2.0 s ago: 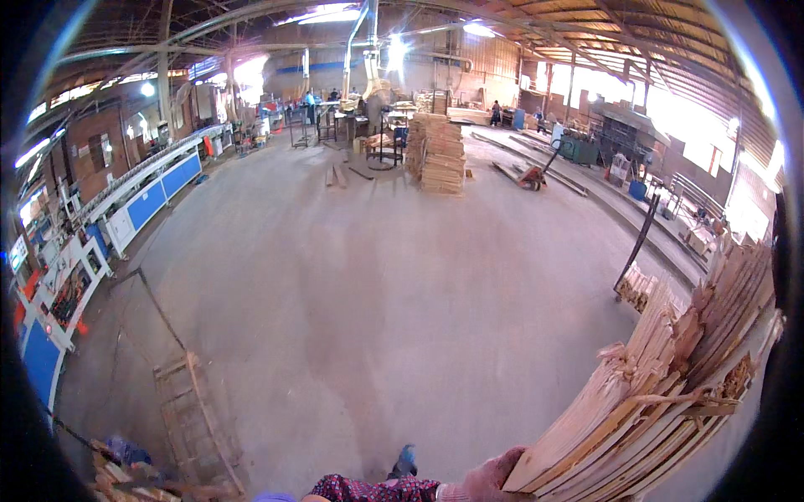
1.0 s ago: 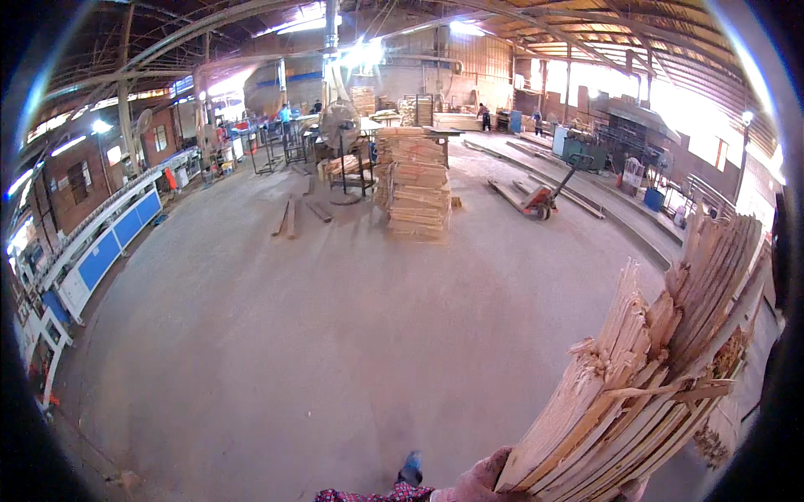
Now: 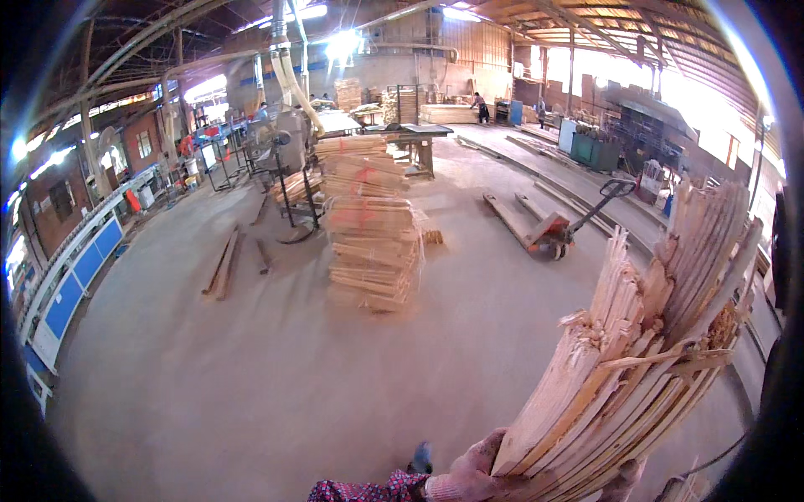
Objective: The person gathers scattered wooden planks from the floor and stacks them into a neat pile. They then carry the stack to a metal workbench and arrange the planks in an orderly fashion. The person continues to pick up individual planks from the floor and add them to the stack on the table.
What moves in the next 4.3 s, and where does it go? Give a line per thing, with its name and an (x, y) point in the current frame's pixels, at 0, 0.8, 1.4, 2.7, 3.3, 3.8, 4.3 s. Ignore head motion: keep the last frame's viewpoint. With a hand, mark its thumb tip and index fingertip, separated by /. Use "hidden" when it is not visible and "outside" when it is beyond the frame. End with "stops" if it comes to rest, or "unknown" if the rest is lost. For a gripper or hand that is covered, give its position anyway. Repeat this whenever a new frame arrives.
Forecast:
bundle of wooden planks: (628, 370) (579, 217) (538, 163) (478, 130) (441, 124) (432, 129) (427, 139)
left hand: (526, 483)/(524, 429) (541, 252)/(533, 236) (511, 181)/(507, 182) (470, 138)/(467, 138) (439, 126)/(437, 128) (425, 130)/(425, 131) (419, 138)/(419, 141)
right hand: (625, 469)/(633, 457) (607, 277)/(607, 276) (559, 192)/(561, 195) (493, 138)/(495, 139) (450, 126)/(449, 127) (437, 127)/(435, 129) (433, 137)/(433, 141)

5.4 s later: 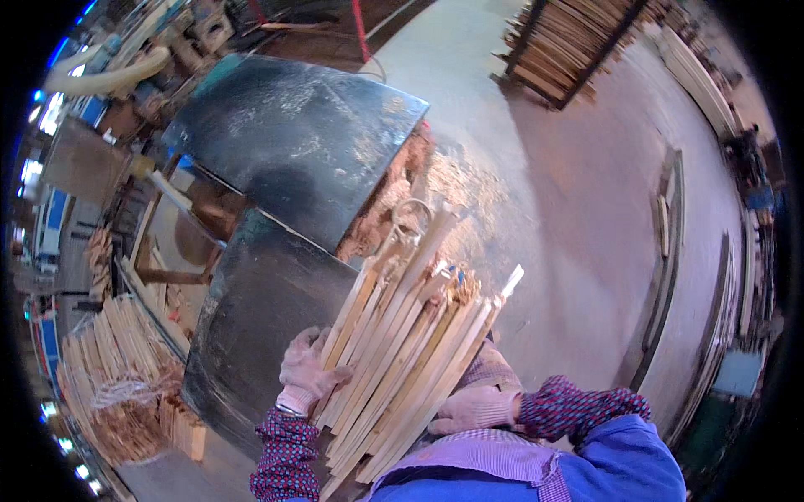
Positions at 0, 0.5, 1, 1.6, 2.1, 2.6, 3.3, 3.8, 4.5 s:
bundle of wooden planks: (396, 358) (408, 363) (412, 362) (397, 363) (394, 373) (394, 376) (397, 372) (385, 365) (371, 355)
dark metal sliding saw table: (289, 329) (289, 329) (289, 329) (289, 329) (289, 329) (289, 329) (289, 329) (287, 360) (276, 356)
left hand: (351, 370)/(323, 335) (339, 383)/(312, 369) (348, 382)/(324, 377) (352, 366)/(323, 359) (360, 366)/(319, 330) (353, 362)/(319, 323) (349, 361)/(308, 332) (344, 386)/(301, 370) (333, 367)/(292, 356)
right hand: (436, 423)/(434, 415) (410, 90)/(414, 96) (390, 106)/(381, 105) (434, 81)/(430, 82) (477, 397)/(474, 390) (423, 424)/(437, 422) (420, 427)/(434, 425) (408, 439)/(419, 436) (395, 418)/(405, 412)

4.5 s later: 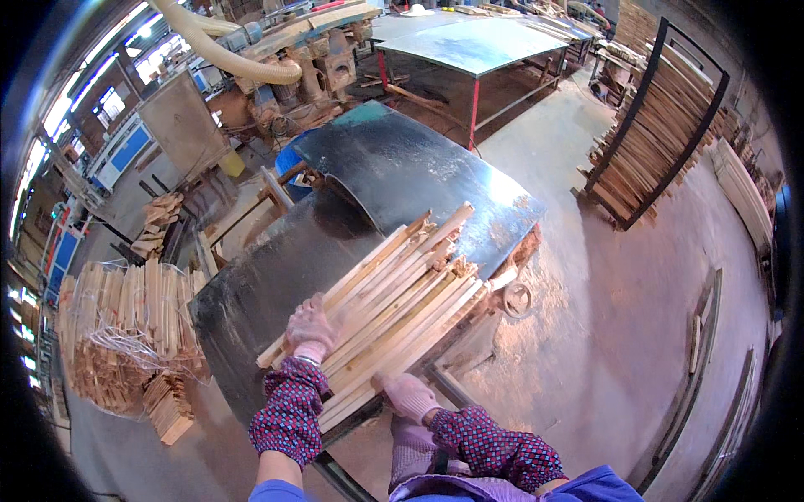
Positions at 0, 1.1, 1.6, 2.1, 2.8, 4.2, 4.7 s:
bundle of wooden planks: (377, 314) (365, 311) (366, 329) (380, 347) (404, 387) (320, 361) (303, 376)
dark metal sliding saw table: (301, 289) (289, 300) (299, 308) (340, 330) (377, 395) stops
left hand: (342, 312)/(314, 296) (327, 298)/(300, 286) (339, 309)/(313, 295) (347, 337)/(324, 328) (383, 361)/(380, 347) (332, 428)/(305, 408) (337, 428)/(296, 422)
right hand: (374, 376)/(386, 389) (364, 360)/(373, 371) (383, 362)/(389, 379) (401, 373)/(413, 389) (439, 382)/(458, 387) (359, 384)/(365, 311) (342, 386)/(340, 308)

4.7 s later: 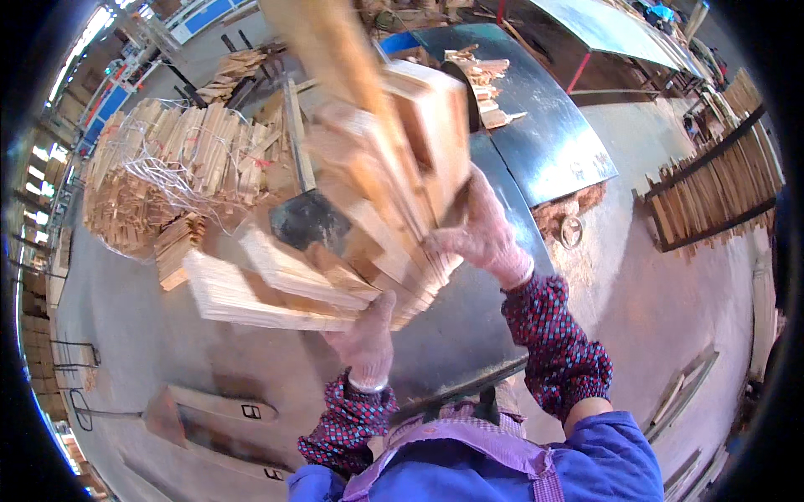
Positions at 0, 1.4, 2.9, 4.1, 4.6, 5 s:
bundle of wooden planks: (371, 220) (445, 292) (482, 298) (408, 123) (401, 102) (412, 131)
dark metal sliding saw table: (421, 301) (421, 301) (477, 248) (381, 78) (367, 67) (376, 76)
left hand: (385, 297)/(333, 278) (442, 245)/(423, 225) (445, 290)/(426, 258) (377, 107)/(362, 92) (373, 87)/(358, 77) (383, 118)/(363, 102)
right hand: (420, 243)/(443, 157) (459, 333)/(447, 344) (474, 355)/(466, 363) (396, 143)/(393, 167) (393, 121)/(396, 141) (405, 155)/(408, 179)

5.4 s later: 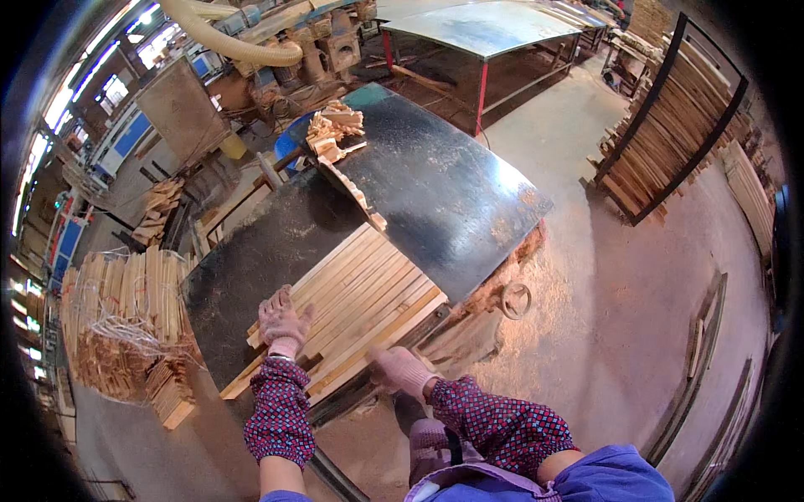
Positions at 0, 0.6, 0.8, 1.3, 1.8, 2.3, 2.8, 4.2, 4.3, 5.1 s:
bundle of wooden planks: (349, 311) (402, 372) (411, 387) (444, 419) (452, 420) (424, 467) (415, 466) (423, 468) stops
dark metal sliding saw table: (286, 276) (322, 328) (348, 394) stops
long narrow wooden plank: hidden hidden hidden hidden (378, 446) (378, 446) (378, 441) (285, 427) stops
left hand: (312, 306)/(284, 287) (352, 375)/(319, 352) (358, 388)/(320, 368) (427, 413)/(385, 402) (466, 385)/(416, 383) (446, 400)/(417, 392) (324, 485)/(320, 479) (333, 487)/(326, 470) (321, 491)/(329, 479) (330, 499)/(354, 490)
right hand: (367, 354)/(375, 369) (486, 388)/(479, 395) (553, 262)/(544, 271) (494, 206)/(493, 213) (528, 182)/(524, 180) (456, 358)/(443, 348) (422, 423)/(403, 408) (334, 475)/(303, 451) (338, 474)/(335, 437) (342, 438)/(347, 433)

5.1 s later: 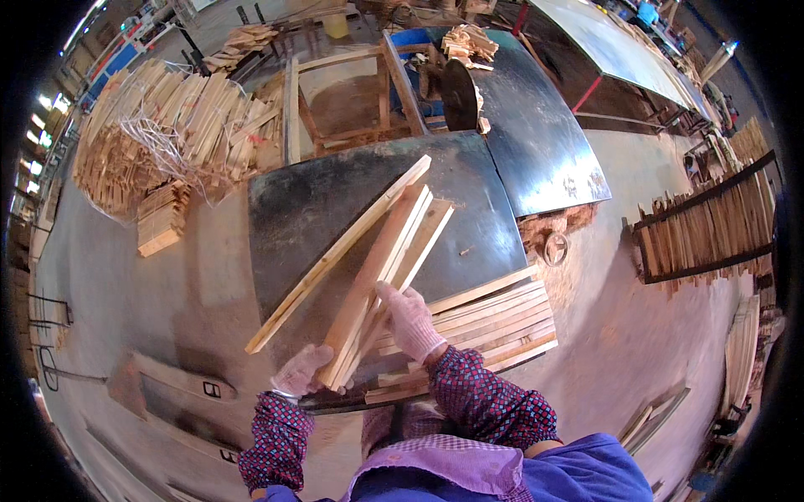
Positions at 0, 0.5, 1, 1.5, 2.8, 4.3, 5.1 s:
wide wooden plank: (373, 274) (376, 245) (368, 243) (351, 229) stops
pale wooden plank: (402, 279) (396, 243) (383, 245) (362, 233) stops
slim pale wooden plank: hidden hidden hidden (441, 320) (433, 304) (397, 253) (395, 243)
short wooden plank: (477, 294) (477, 294) (477, 294) (477, 294) (477, 294) (477, 294) (456, 273)
left hand: (325, 352)/(345, 357) (341, 321)/(321, 289) (341, 305)/(307, 253) (349, 311)/(330, 271) (334, 321)/(331, 313) (340, 321)/(328, 305) (351, 324)/(327, 297)
right hand: (379, 286)/(377, 289) (371, 258)/(373, 267) (379, 252)/(386, 259) (467, 283)/(463, 266) (503, 298)/(510, 267) (434, 237)/(431, 222) (465, 301)/(458, 268)

